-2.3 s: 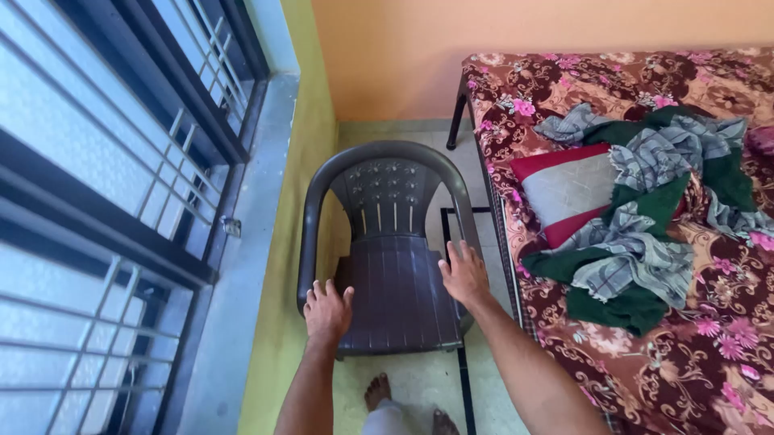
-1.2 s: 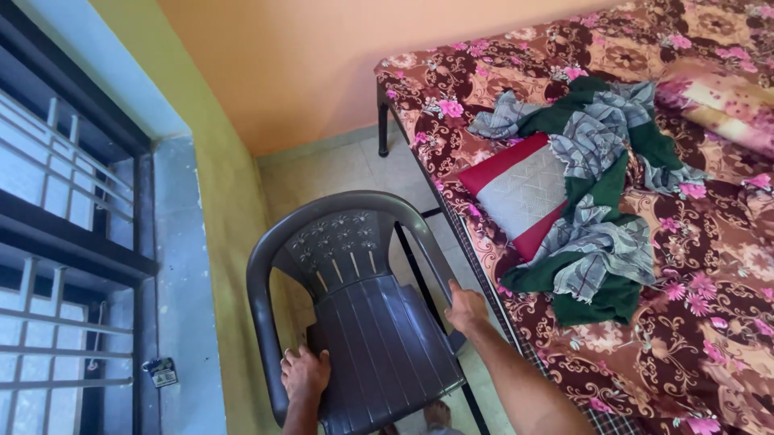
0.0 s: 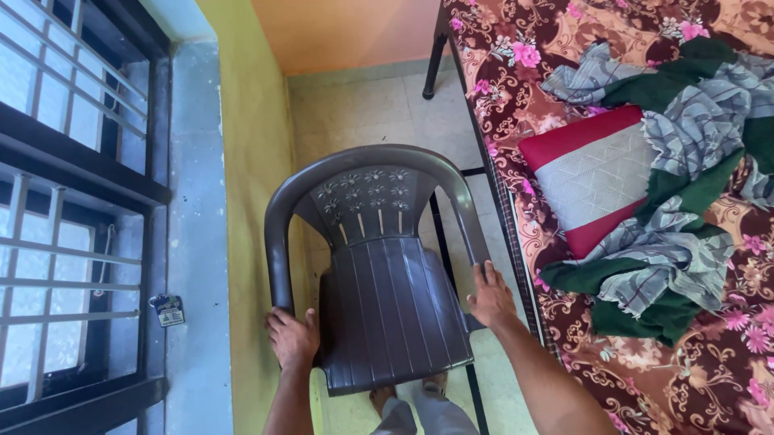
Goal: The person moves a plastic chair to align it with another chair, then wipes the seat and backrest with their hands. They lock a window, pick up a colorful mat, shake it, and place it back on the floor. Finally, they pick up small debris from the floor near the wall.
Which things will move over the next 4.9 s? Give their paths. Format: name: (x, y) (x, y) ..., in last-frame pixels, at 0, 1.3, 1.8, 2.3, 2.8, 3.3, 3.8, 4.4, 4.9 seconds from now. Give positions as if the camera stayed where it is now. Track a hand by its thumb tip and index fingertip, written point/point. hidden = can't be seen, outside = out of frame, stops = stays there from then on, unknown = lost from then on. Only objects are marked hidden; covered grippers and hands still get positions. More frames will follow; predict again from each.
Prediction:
dark brown plastic armchair: (379, 256) (384, 286) (386, 303) (390, 325) (400, 350) (405, 378) (414, 403) outside outside
left hand: (311, 310)/(270, 306) (301, 345)/(283, 350) (308, 385)/(270, 361) (309, 409)/(286, 382) (314, 432)/(291, 406) outside outside outside outside
right hand: (469, 298)/(479, 263) (490, 334)/(508, 311) (492, 348)/(515, 313) (497, 370)/(520, 337) (505, 394)/(530, 361) (512, 422)/(537, 388) outside/(545, 412) outside outside

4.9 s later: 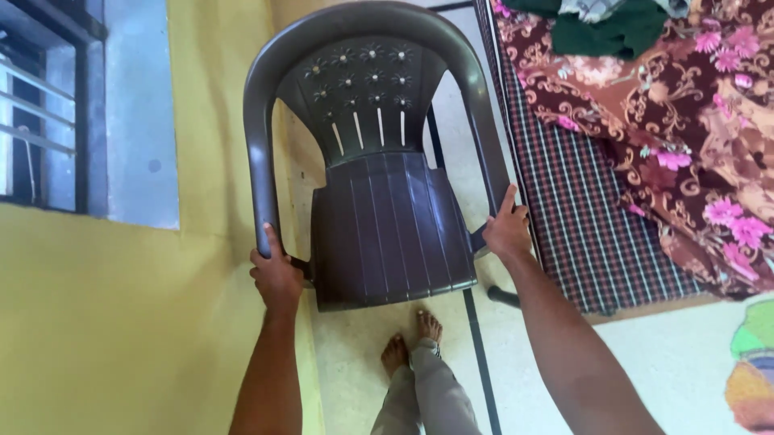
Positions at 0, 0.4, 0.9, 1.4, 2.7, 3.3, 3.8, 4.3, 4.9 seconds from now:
dark brown plastic armchair: (377, 163) (392, 198) (399, 222) (395, 230) (404, 290) (419, 347) (433, 388) (445, 432) outside
left hand: (288, 259)/(266, 224) (300, 296)/(276, 260) (304, 292)/(269, 281) (298, 300)/(272, 255) (309, 363)/(280, 322) (320, 422)/(289, 381) outside/(300, 429) outside outside
right hand: (488, 216)/(518, 182) (502, 254)/(534, 221) (505, 260)/(541, 243) (501, 242)/(526, 213) (516, 306)/(539, 274) (533, 359)/(559, 331) (548, 401)/(573, 369) outside/(587, 405) outside

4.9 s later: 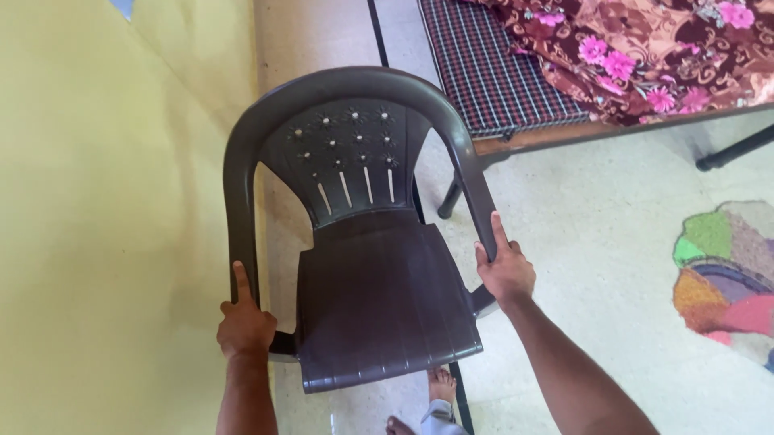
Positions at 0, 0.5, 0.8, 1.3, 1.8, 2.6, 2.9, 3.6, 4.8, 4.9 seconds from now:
dark brown plastic armchair: (365, 228) (373, 251) (376, 267) (376, 301) (385, 338) (383, 409) outside outside outside outside
left hand: (262, 316)/(232, 264) (271, 357)/(242, 304) (283, 393)/(251, 339) outside/(259, 414) outside outside outside outside outside outside
right hand: (477, 248)/(497, 213) (494, 278)/(513, 241) (506, 293)/(524, 256) (518, 321)/(531, 279) (534, 346)/(541, 302) (532, 388)/(523, 342) (490, 424)/(468, 383) outside/(391, 422) outside/(364, 434) outside/(363, 434)

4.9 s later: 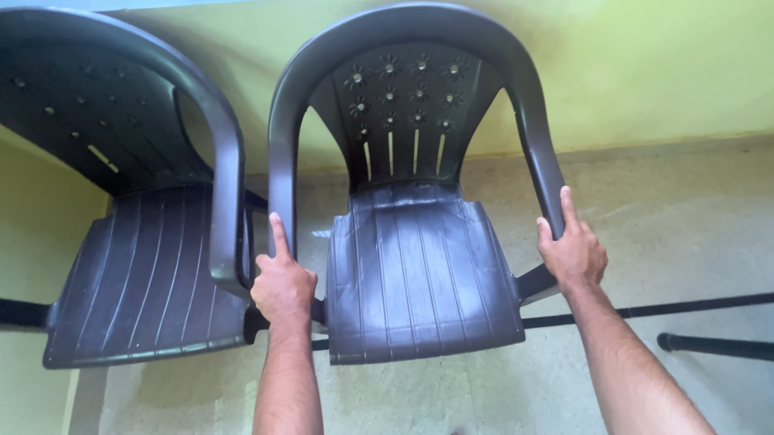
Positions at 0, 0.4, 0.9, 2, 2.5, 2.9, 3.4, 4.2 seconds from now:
left hand: (294, 272)/(270, 214) (292, 272)/(269, 213) (293, 273)/(270, 218) (350, 282)/(362, 248) (409, 285)/(388, 261) (406, 281)/(386, 257) (407, 287)/(386, 263) (403, 227)/(385, 208)
right hand: (541, 225)/(568, 189) (541, 225)/(568, 190) (541, 225)/(571, 189) (542, 228)/(572, 195) (543, 227)/(574, 196) (447, 247)/(464, 219) (345, 218)/(358, 192) (434, 218)/(439, 196)

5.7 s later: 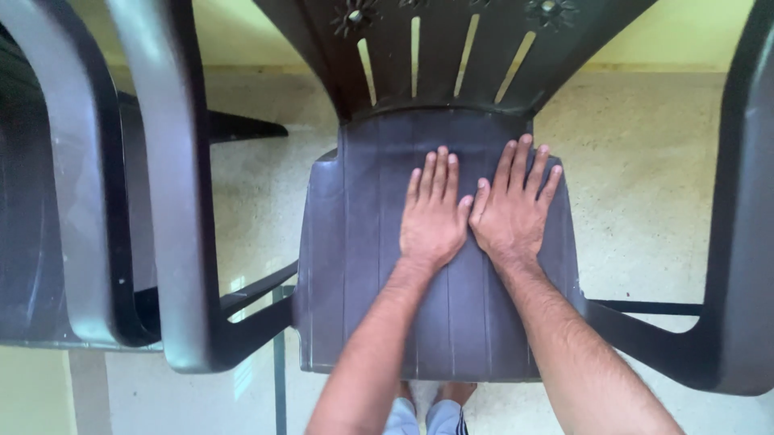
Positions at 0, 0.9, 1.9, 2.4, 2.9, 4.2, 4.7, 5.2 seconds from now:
left hand: (466, 194)/(444, 150) (268, 267)/(368, 216) (345, 237)/(307, 206) (345, 237)/(307, 205) (348, 236)/(308, 204) (323, 357)/(302, 322) (240, 358)/(200, 342) (202, 76)/outside
right hand: (483, 184)/(516, 144) (482, 182)/(514, 144) (365, 190)/(377, 142) (508, 239)/(565, 225) (502, 323)/(566, 325) (484, 238)/(526, 207) stops

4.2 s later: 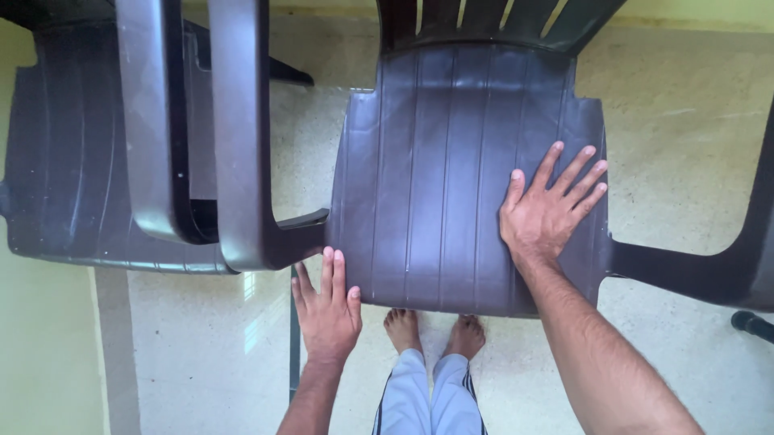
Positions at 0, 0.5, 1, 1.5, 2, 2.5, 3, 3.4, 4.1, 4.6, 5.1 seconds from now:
left hand: (356, 286)/(337, 251) (290, 264)/(258, 240) outside outside outside outside outside outside outside outside (443, 154)/(424, 112)
right hand: (518, 172)/(562, 142) (515, 171)/(559, 140) (516, 171)/(559, 139) (516, 168)/(560, 141) (522, 175)/(566, 144) outside outside outside outside outside (486, 130)/(510, 85)

